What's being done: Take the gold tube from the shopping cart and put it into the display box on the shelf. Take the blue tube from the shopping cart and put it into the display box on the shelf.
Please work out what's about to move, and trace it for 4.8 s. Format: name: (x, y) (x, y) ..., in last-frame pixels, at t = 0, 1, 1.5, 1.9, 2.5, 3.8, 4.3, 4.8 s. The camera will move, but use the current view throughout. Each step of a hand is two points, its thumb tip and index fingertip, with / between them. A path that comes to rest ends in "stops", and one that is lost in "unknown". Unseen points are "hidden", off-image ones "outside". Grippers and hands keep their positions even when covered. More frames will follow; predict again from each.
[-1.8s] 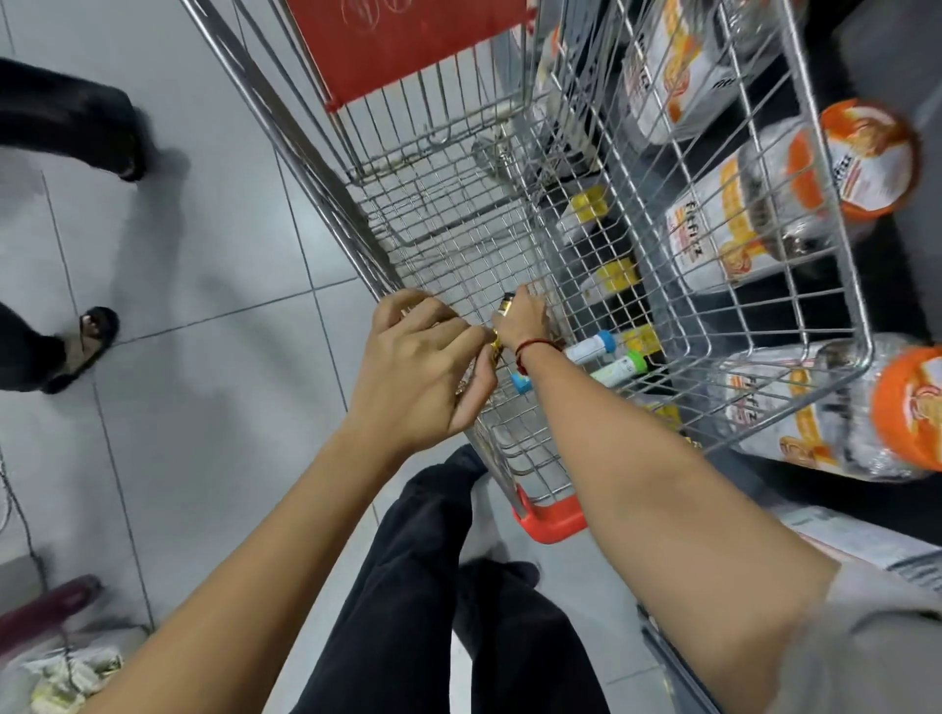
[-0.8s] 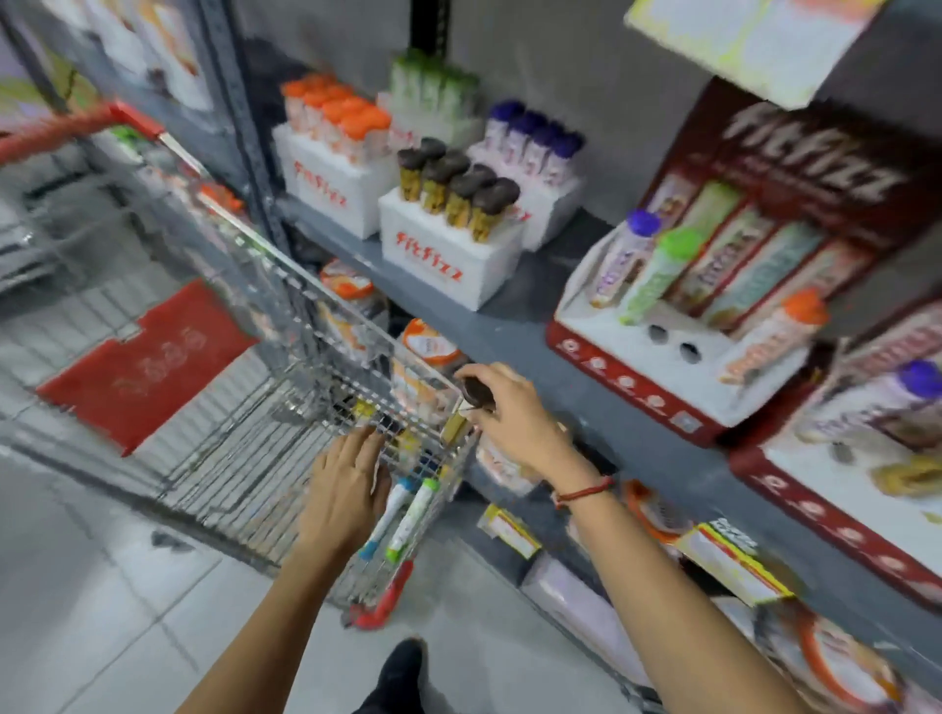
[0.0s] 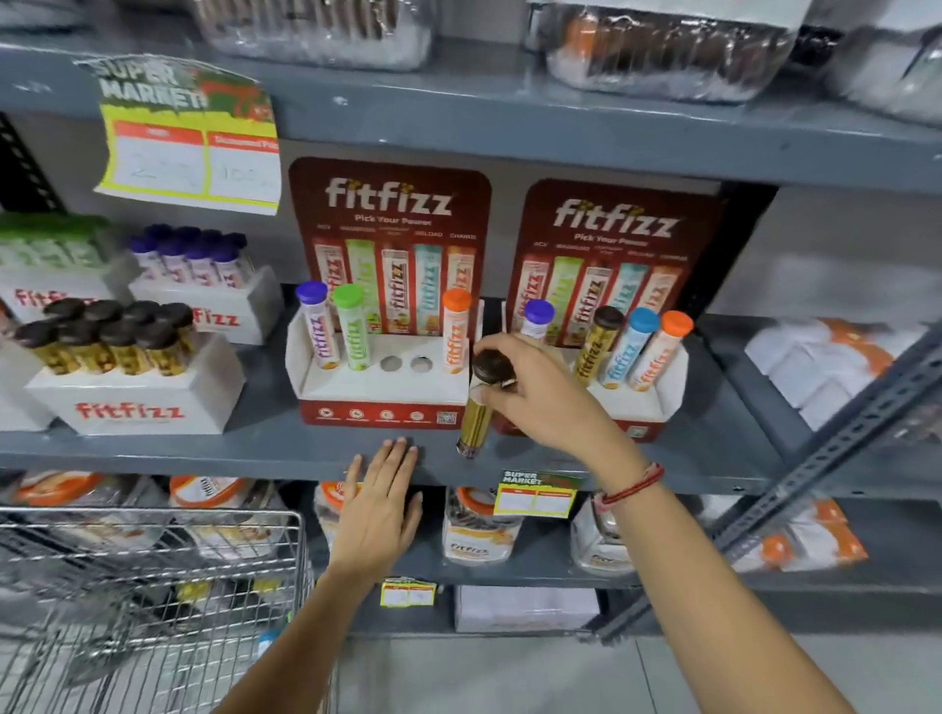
gold tube with black cap: (480, 406) (419, 340) (398, 320) (390, 329) stops
blue tube with blue cap: (259, 694) (259, 694) (259, 694) (259, 694) (259, 694) (271, 691) (236, 681) (228, 581)
left hand: (416, 494)/(409, 456) (389, 486)/(383, 450) (389, 485)/(384, 450) (391, 486)/(385, 454) (239, 558)/(232, 530) outside outside outside
right hand: (476, 386)/(470, 346) (409, 299)/(432, 291) (389, 281)/(411, 282) (371, 306)/(399, 301) (287, 401)/(298, 384) (251, 649)/(266, 625) (213, 644)/(228, 621) (196, 553)/(207, 531)

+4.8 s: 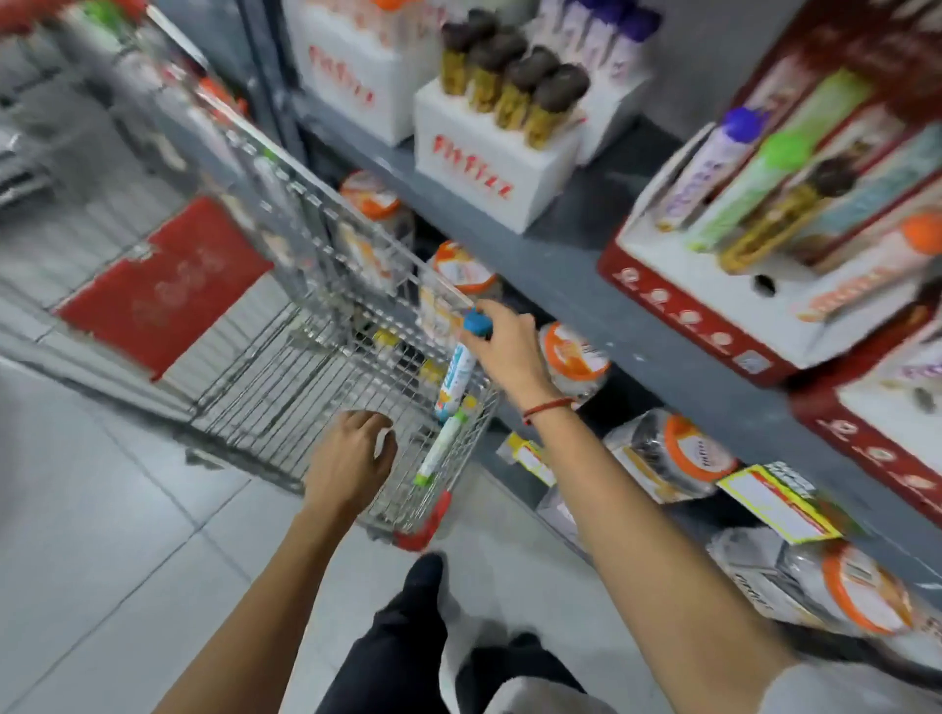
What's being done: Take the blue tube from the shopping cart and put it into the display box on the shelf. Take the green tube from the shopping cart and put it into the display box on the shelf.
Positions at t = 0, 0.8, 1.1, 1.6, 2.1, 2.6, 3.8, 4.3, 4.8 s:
blue tube with blue cap: (461, 367) (882, 354) (903, 323) (862, 233) (828, 235) (815, 245) (784, 253) stops
green tube with green cap: (442, 446) (442, 446) (442, 446) (442, 446) (442, 446) (442, 446) (442, 446) (442, 446) (425, 459)
left hand: (386, 441)/(386, 433) (655, 404)/(659, 369) (643, 403)/(661, 367) (629, 402)/(665, 363) (627, 404)/(665, 364) (622, 408)/(664, 367) (363, 460)/(362, 434) (364, 456)/(362, 453) (368, 458)/(364, 456)
right hand: (459, 330)/(469, 317) (921, 317)/(910, 282) outside (927, 174)/outside (876, 176)/(893, 159) (853, 203)/(875, 180) (418, 396)/(426, 403) (431, 417)/(445, 412) (424, 423)/(433, 419)

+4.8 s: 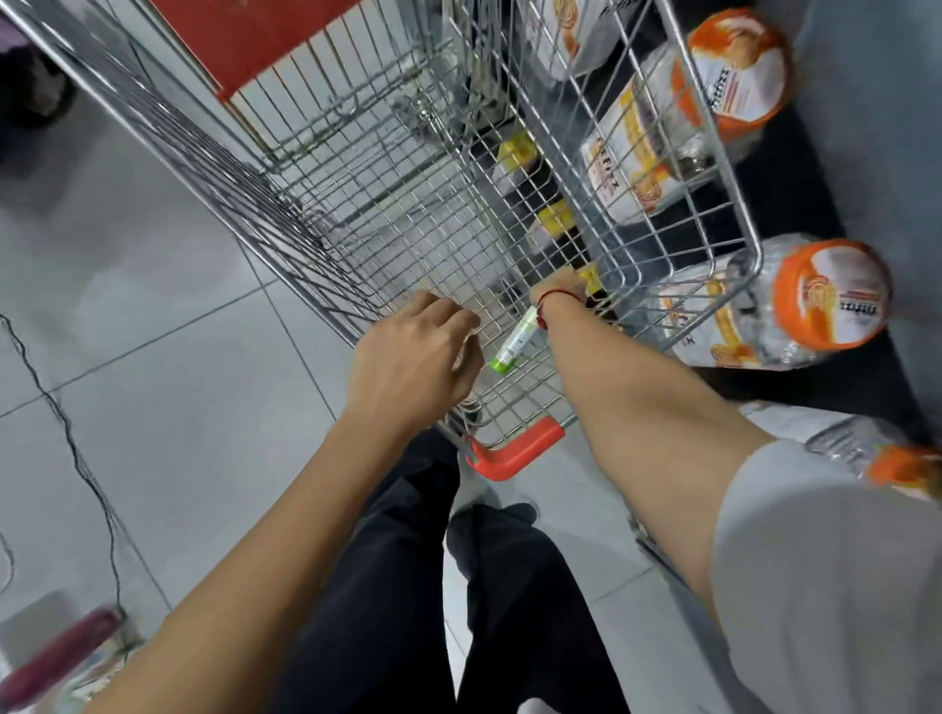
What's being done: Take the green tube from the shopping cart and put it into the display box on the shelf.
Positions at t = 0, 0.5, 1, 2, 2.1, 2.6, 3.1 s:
green tube with green cap: (520, 337) (589, 286) outside hidden hidden hidden outside
left hand: (474, 338)/(468, 329) (466, 350)/(469, 337) (911, 433)/(922, 375) outside outside outside outside
right hand: (537, 294)/(548, 293) (597, 258)/(623, 228) outside unknown

